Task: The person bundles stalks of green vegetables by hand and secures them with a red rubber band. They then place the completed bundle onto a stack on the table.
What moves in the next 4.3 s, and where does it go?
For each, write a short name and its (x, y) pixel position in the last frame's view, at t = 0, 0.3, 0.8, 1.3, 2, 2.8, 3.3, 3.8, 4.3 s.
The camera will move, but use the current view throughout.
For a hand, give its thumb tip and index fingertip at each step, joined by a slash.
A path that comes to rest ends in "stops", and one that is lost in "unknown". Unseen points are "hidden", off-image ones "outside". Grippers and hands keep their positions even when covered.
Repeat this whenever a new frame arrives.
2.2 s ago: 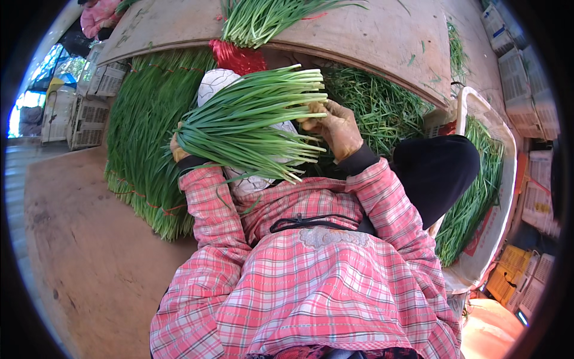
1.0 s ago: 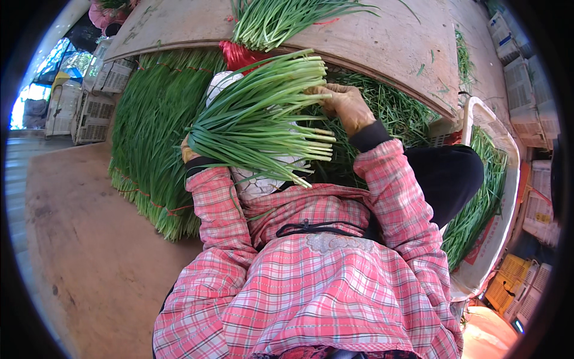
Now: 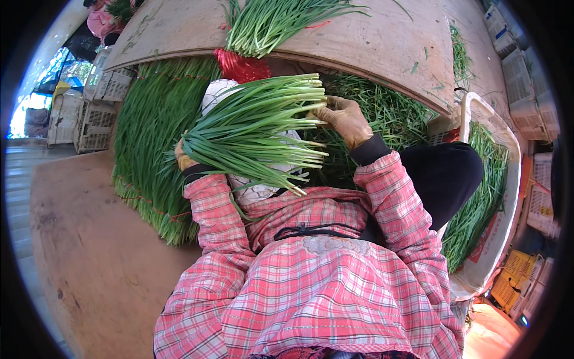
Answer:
left hand: (197, 135)/(204, 130) (184, 134)/(193, 127) (185, 132)/(194, 128) (183, 131)/(189, 127) (206, 135)/(207, 129) (180, 133)/(188, 125) (180, 136)/(187, 129) stops
right hand: (312, 110)/(312, 101) (313, 103)/(310, 97) (327, 97)/(326, 84) (322, 119)/(327, 88) (340, 119)/(339, 109) (309, 150)/(303, 144) (329, 156)/(332, 139) (370, 133)/(374, 120) (337, 144)/(341, 137)

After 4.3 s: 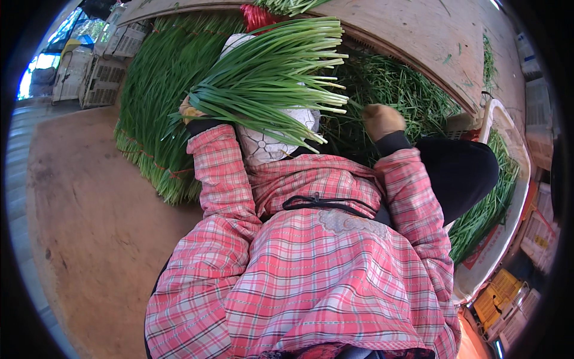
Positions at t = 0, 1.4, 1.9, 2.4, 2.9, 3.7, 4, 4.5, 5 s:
bunch of green garlic chives: (265, 85) (247, 80) (255, 83) (257, 80) (261, 82) (261, 80) (259, 74) (255, 79) (314, 8)
left hand: (190, 87)/(198, 82) (172, 56)/(173, 56) (179, 69)/(182, 70) (183, 71)/(186, 71) (187, 79)/(194, 72) (185, 75)/(194, 69) (183, 72)/(192, 66) (174, 59)/(178, 60) outside
right hand: (358, 118)/(363, 112) (322, 117)/(327, 111) (378, 117)/(381, 116) (322, 124)/(328, 111) (322, 144)/(319, 136) (345, 139)/(346, 135) (419, 140)/(420, 135) (350, 121)/(349, 118) (307, 84)/(367, 19)

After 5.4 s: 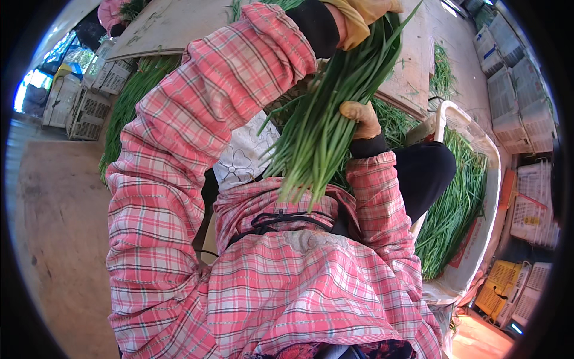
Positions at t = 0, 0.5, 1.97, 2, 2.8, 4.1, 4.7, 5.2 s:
bunch of green garlic chives: (336, 103) (383, 120) (414, 133) (413, 133) (408, 138) (409, 129) (410, 131) (404, 128)
left hand: outside/(394, 16) (280, 79)/(286, 62) (333, 116)/(338, 114) (326, 117)/(329, 116) (300, 71)/(306, 76) (347, 110)/(353, 102) (342, 107)/(354, 104) (311, 100)/(314, 84)
right hand: (342, 108)/(331, 83) (406, 118)/(380, 78) (440, 139)/(422, 94) (441, 139)/(423, 94) (434, 140)/(424, 97) (428, 142)/(410, 98) (422, 150)/(408, 101) (416, 143)/(397, 101)

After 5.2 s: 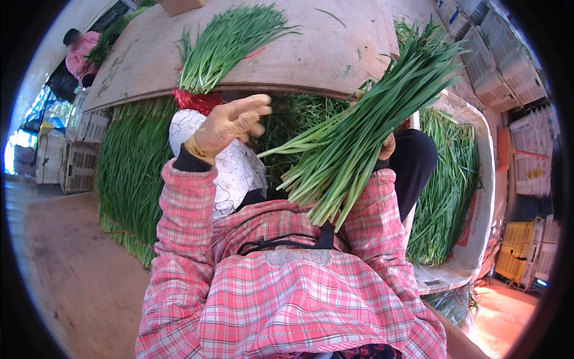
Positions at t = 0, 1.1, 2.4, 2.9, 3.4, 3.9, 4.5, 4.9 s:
bunch of green garlic chives: (370, 126) (306, 99) (295, 97) stops
left hand: (260, 125)/(266, 104) (286, 131)/(303, 135) (298, 148)/(310, 144) (296, 144)/(312, 142) (284, 135)/(303, 133) (283, 132)/(303, 131) (297, 145)/(309, 140) (296, 145)/(304, 135)
right hand: (385, 139)/(358, 98) (322, 136)/(321, 129) (310, 124)/(318, 109) (317, 102)/(317, 105) (293, 124)/(300, 116) (299, 119)/(304, 114) (295, 118)/(297, 104) (288, 114)/(297, 105)

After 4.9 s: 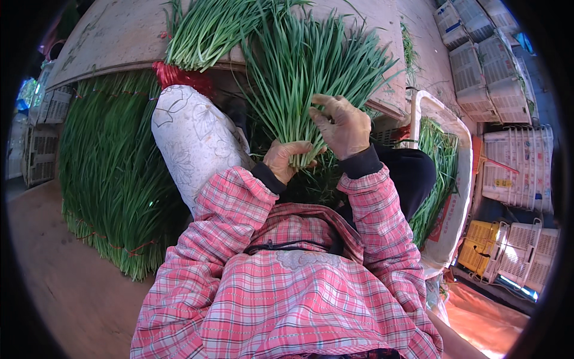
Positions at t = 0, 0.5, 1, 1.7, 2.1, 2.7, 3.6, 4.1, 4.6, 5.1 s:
bunch of green garlic chives: (309, 88) (311, 86) (310, 86) (310, 83) (310, 87) (312, 76) (306, 78) (305, 75) (303, 71) (312, 76)
left hand: (308, 145)/(313, 134) (309, 147)/(311, 132) (308, 144)/(315, 131) (300, 142)/(308, 134) (299, 140)/(313, 135) (302, 146)/(298, 135) (296, 148)/(291, 135) (300, 150)/(294, 137) (293, 145)/(291, 132) (293, 150)/(293, 131)
right hand: (310, 114)/(318, 103) (307, 115)/(315, 107) (376, 108)/(379, 111) (305, 111)/(307, 108) (358, 156)/(359, 150) (343, 110)/(345, 106) (350, 89)/(356, 79) (376, 50)/(373, 56) (393, 58)/(388, 58) (372, 112)/(375, 98)

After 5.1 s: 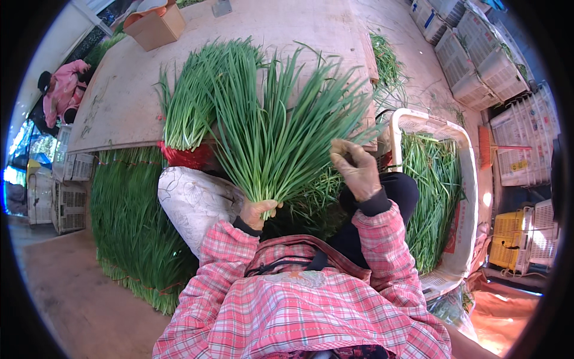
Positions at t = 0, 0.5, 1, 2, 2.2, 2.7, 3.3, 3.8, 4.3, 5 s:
bunch of green garlic chives: (280, 135) (208, 156) (202, 192) (204, 192) (202, 191) (194, 189) (194, 191) (192, 193) (193, 194) (195, 198)
left hand: (275, 203)/(275, 186) (207, 246)/(203, 222) (182, 259)/(184, 240) (183, 258)/(187, 241) (184, 258)/(187, 239) (187, 257)/(188, 235) (188, 255)/(191, 230) (189, 253)/(191, 232) (192, 254)/(190, 234) (196, 255)/(190, 231)
right hand: (332, 158)/(335, 142) (320, 134)/(315, 122) (306, 156)/(306, 155) (304, 192)/(304, 182) (273, 204)/(268, 193) (227, 216)/(220, 209) (211, 223)/(208, 217) (227, 233)/(225, 227) (225, 239)/(210, 222) (219, 246)/(206, 237)

